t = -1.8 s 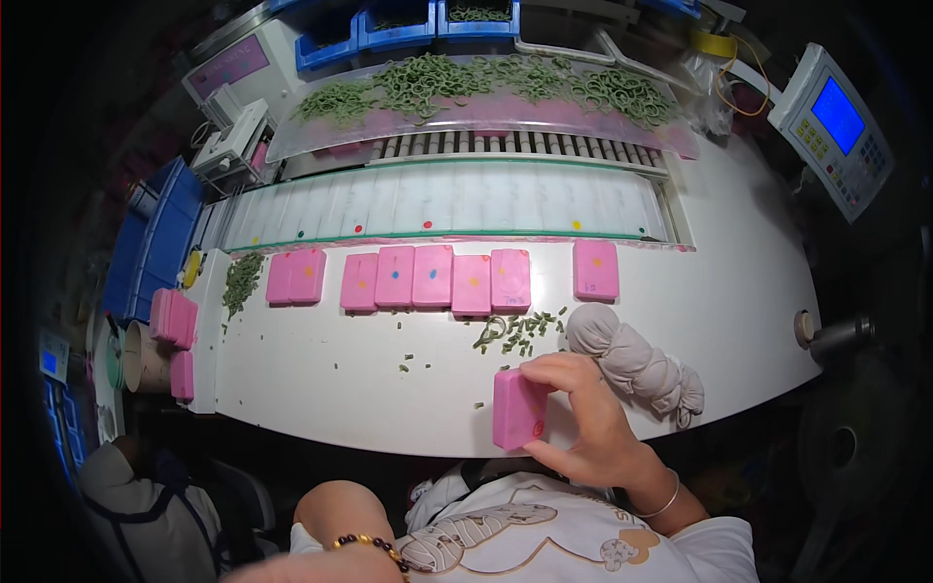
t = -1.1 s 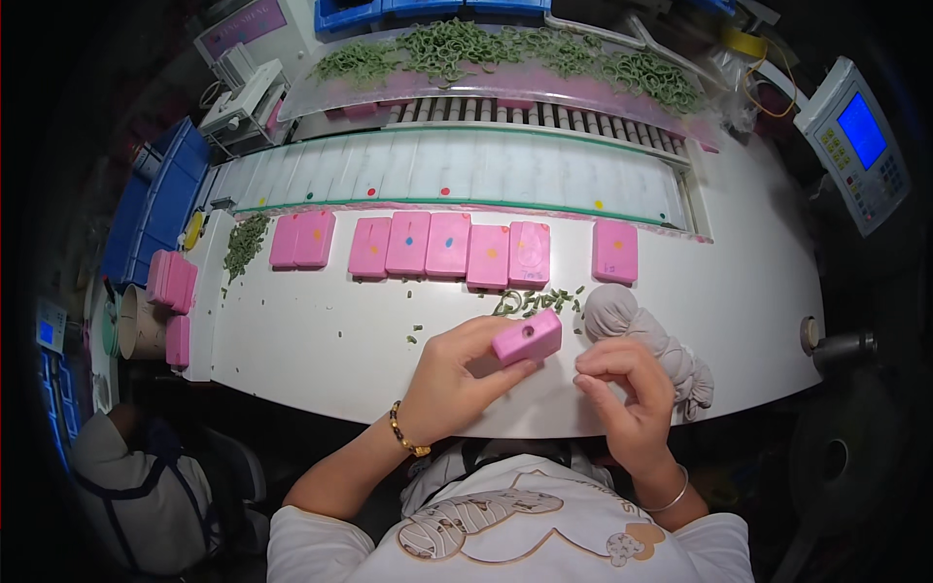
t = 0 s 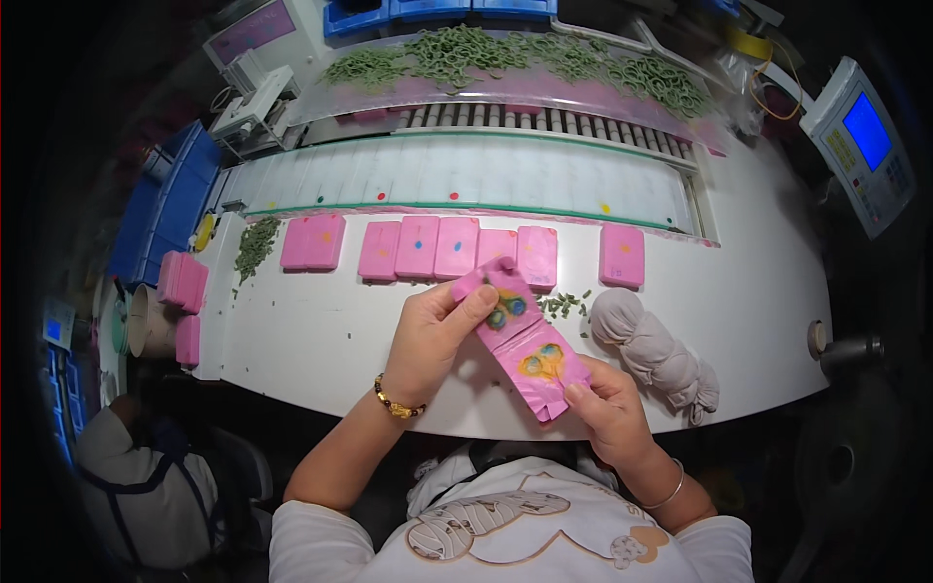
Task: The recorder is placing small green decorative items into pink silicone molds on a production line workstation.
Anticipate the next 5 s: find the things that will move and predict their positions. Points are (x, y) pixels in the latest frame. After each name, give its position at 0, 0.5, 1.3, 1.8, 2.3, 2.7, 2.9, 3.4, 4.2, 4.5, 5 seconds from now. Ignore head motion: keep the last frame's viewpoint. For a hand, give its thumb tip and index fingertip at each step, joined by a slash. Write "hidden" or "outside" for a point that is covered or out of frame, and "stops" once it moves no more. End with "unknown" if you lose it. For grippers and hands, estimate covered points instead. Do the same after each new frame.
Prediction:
pink silicone mold: (519, 340) (510, 342) (528, 355) (512, 347) (531, 417) (537, 395) (529, 375) (535, 371) (531, 367) (542, 360) (534, 257)
green double-ring wax piece: (504, 308) (504, 308) (527, 353) (568, 324) (554, 340) (555, 342) (536, 320) (552, 326) (565, 290) (588, 289) (631, 233)
left hand: (486, 297)/(501, 294) (482, 251)/(530, 288) (490, 276)/(524, 290) (478, 257)/(533, 288) (551, 359)/(563, 358) (540, 353)/(548, 347) (531, 337)/(538, 326) (537, 337)/(548, 319) (554, 319)/(544, 317) (567, 312)/(557, 309) (595, 247)/(585, 246)
right hand: (562, 387)/(537, 373) (515, 418)/(505, 413) (530, 360)/(538, 335) (569, 362)/(585, 358) (568, 382)/(569, 369) (554, 366)/(562, 354) (580, 327)/(583, 291) (565, 337)/(557, 314) (592, 310)/(582, 274) (612, 304)/(607, 264) (652, 321)/(651, 286)

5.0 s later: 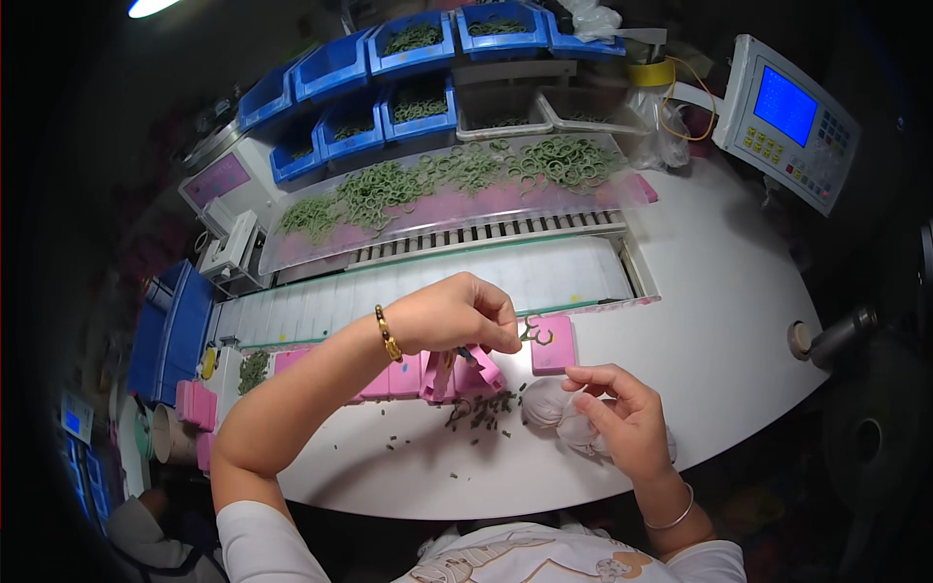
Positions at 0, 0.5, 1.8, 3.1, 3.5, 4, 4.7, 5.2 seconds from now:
pink silicone mold: (459, 370) (491, 302) (483, 420) (445, 400) (438, 414) (503, 458) (512, 464) (512, 459)
knotted gray cloth pouch: (580, 418) (580, 418) (580, 418) (508, 467) (511, 473) (589, 433) stops
green double-ring wax piece: (536, 332) (561, 259) hidden hidden hidden hidden hidden hidden
left hand: (511, 350)/(504, 351) (538, 277)/(533, 281) (447, 366)/(514, 379) (400, 382)/(461, 381) (390, 414)/(441, 377) (454, 405)/(505, 405) (485, 436)/(503, 433) (480, 421)/(502, 432)
right hand: (578, 401)/(570, 372) (582, 419)/(574, 397) (501, 457)/(476, 433) (511, 484)/(463, 463) (526, 492)/(473, 472) (497, 454)/(505, 393) (508, 429)/(509, 423) (521, 432)/(515, 420)

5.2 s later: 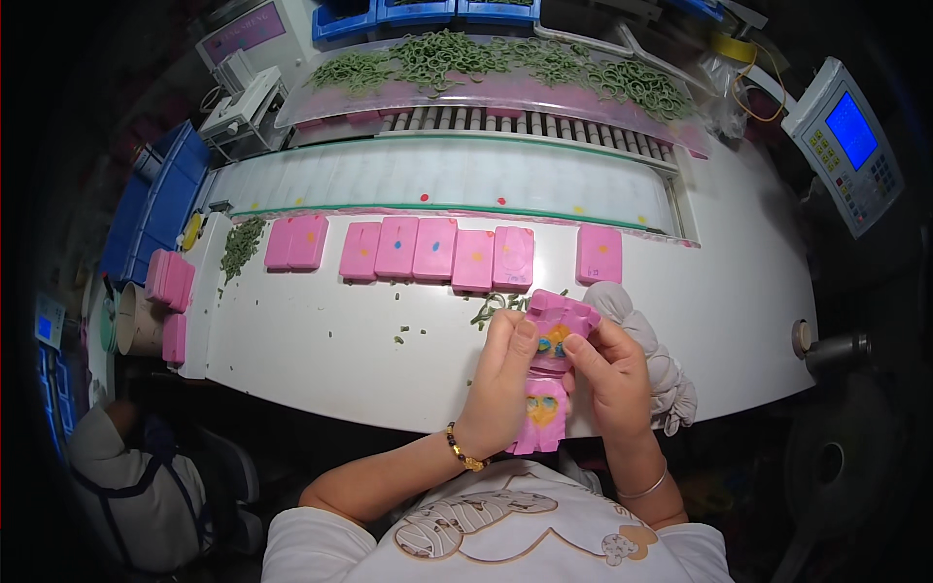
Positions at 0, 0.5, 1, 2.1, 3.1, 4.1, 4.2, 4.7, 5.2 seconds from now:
pink silicone mold: (550, 370) (550, 369) (549, 376) (542, 373) (542, 358) (545, 337) (545, 334) (501, 241) (387, 155)
left hand: (527, 318)/(542, 337) (527, 320)/(543, 334) (547, 338)/(544, 335) (526, 318)/(543, 319) (538, 345)/(538, 310) (526, 330)/(532, 306) (530, 330)/(528, 303) (490, 264)/(470, 222) (391, 166)/(367, 153)
right hand: (566, 340)/(558, 326) (575, 326)/(554, 316) (558, 347)/(552, 324) (559, 341)/(549, 324) (563, 348)/(553, 328) (544, 351)/(560, 322) (547, 346)/(562, 320) (568, 317)/(571, 285) (611, 318)/(617, 283)

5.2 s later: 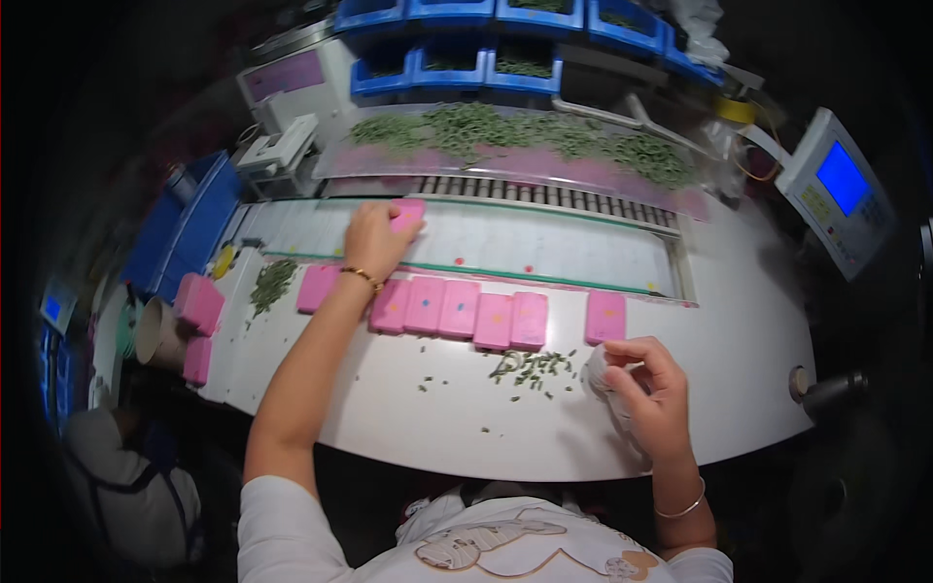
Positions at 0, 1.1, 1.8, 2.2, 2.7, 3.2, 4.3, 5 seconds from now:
pink silicone mold: (405, 216) (315, 222) (315, 222) (315, 222) (315, 222) (315, 222) (315, 222) hidden
pink silicone mold: (313, 287) (333, 291) (314, 298) stops
left hand: (414, 231)/(392, 217) (327, 328)/(338, 271) (335, 334)/(328, 260) (351, 309)/(340, 253) (368, 241)/(355, 213) (352, 190)/(341, 184) (347, 184)/(333, 177) (545, 211)/(556, 197)
right hand: (608, 373)/(614, 344) (827, 256)/(835, 241) (833, 253)/(833, 238) (832, 250)/(832, 244) (776, 259)/(777, 238) (630, 419)/(640, 373) (610, 420)/(620, 377) (605, 421)/(612, 376)

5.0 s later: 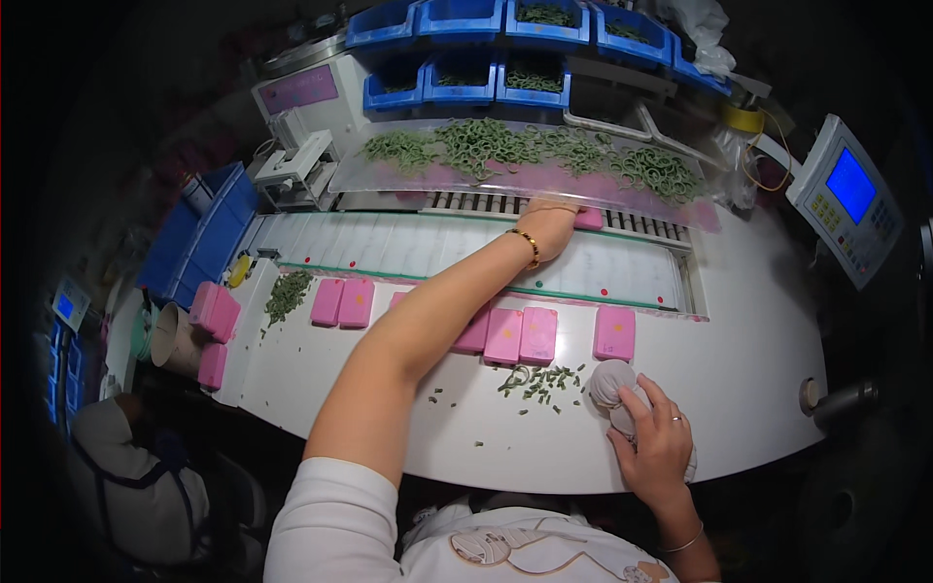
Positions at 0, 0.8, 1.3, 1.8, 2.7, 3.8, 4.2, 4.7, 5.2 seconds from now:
pink silicone mold: (614, 332) (614, 332) (612, 341) (548, 410) (539, 386) (546, 427) (548, 426) (549, 418) (548, 406)
knotted gray cloth pouch: (630, 412) (692, 382) (695, 398) stops
green double-ring wax piece: hidden hidden hidden hidden (543, 360) (543, 360) (554, 407) (549, 402) (555, 399)
left hand: (563, 222)/(575, 208) (440, 294)/(441, 265) (543, 386)/(554, 351) (566, 453)/(574, 375) (540, 366)/(535, 335) (546, 362)/(564, 382) (539, 369)/(560, 385) (526, 362)/(549, 372) (511, 348)/(544, 357)
right hand: (617, 436)/(626, 391) (678, 401)/(692, 358) (611, 369)/(619, 306) (550, 474)/(574, 387) (556, 430)/(555, 396) (576, 439)/(578, 416) (572, 417)/(577, 395) (563, 413)/(573, 402) (579, 400)/(583, 393)

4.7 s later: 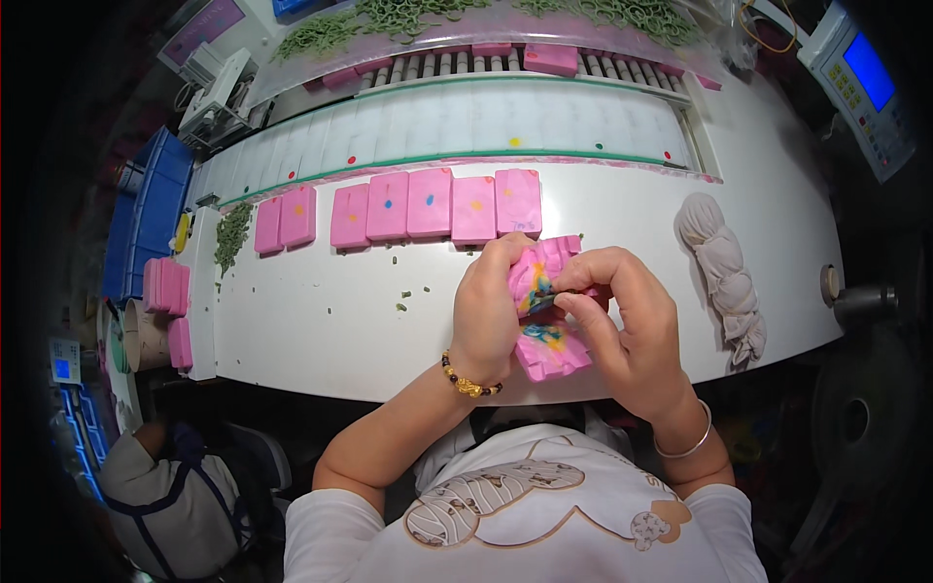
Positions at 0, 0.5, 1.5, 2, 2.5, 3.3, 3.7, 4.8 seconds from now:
pink silicone mold: (547, 309) (543, 294) (553, 373) (555, 331) (539, 315) (535, 340) (533, 314) (379, 1)
green double-ring wax piece: (542, 291) (550, 287) (591, 274) (565, 268) (560, 265) (581, 244) (563, 231) hidden
left hand: (506, 241)/(538, 249) (483, 225)/(529, 231) (566, 286)/(585, 305) (561, 289)/(561, 277) (548, 288)/(557, 271) (558, 277)/(564, 273) (554, 262)/(553, 259) outside
right hand: (563, 303)/(574, 287) (582, 284)/(586, 274) (598, 302)/(607, 295) (581, 293)/(590, 285) (590, 272)/(589, 254) (591, 246)/(577, 245) (582, 256)/(575, 223) (568, 289)/(567, 245)

